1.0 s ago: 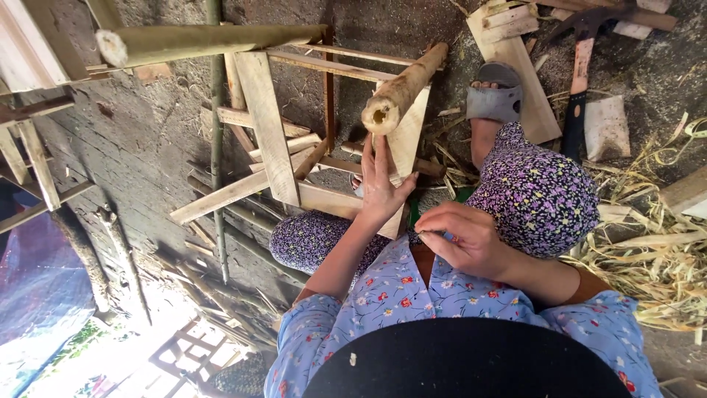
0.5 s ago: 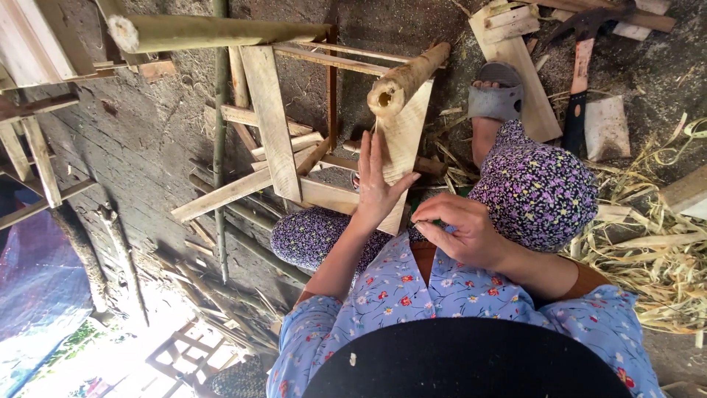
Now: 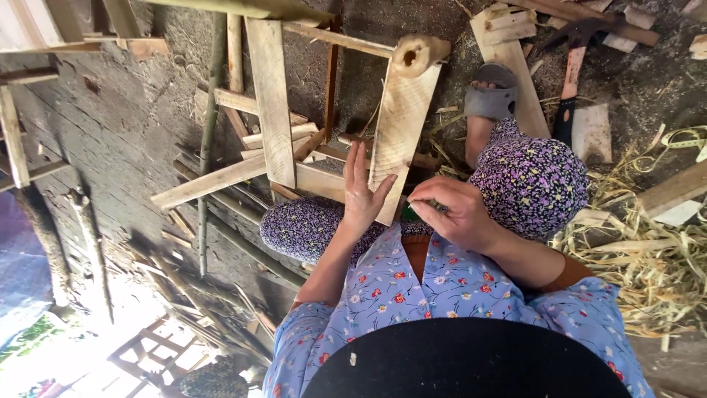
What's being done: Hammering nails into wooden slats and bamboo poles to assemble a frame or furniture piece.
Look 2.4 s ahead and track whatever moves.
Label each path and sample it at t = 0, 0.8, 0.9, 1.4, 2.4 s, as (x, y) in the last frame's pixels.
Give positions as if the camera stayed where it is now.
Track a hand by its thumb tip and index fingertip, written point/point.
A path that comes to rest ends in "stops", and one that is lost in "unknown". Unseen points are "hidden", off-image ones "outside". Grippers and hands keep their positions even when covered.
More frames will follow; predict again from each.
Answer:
small metal nails: (411, 200) (403, 183) (401, 186) (405, 183) (434, 205)
left hand: (396, 173)/(363, 140) (347, 217)/(317, 203) (354, 223)/(328, 209) (410, 184)/(371, 147) (408, 179)/(377, 147)
right hand: (417, 202)/(412, 201) (406, 180)/(402, 183) (405, 181)/(400, 182) (411, 183)/(405, 183) (437, 202)/(432, 203)

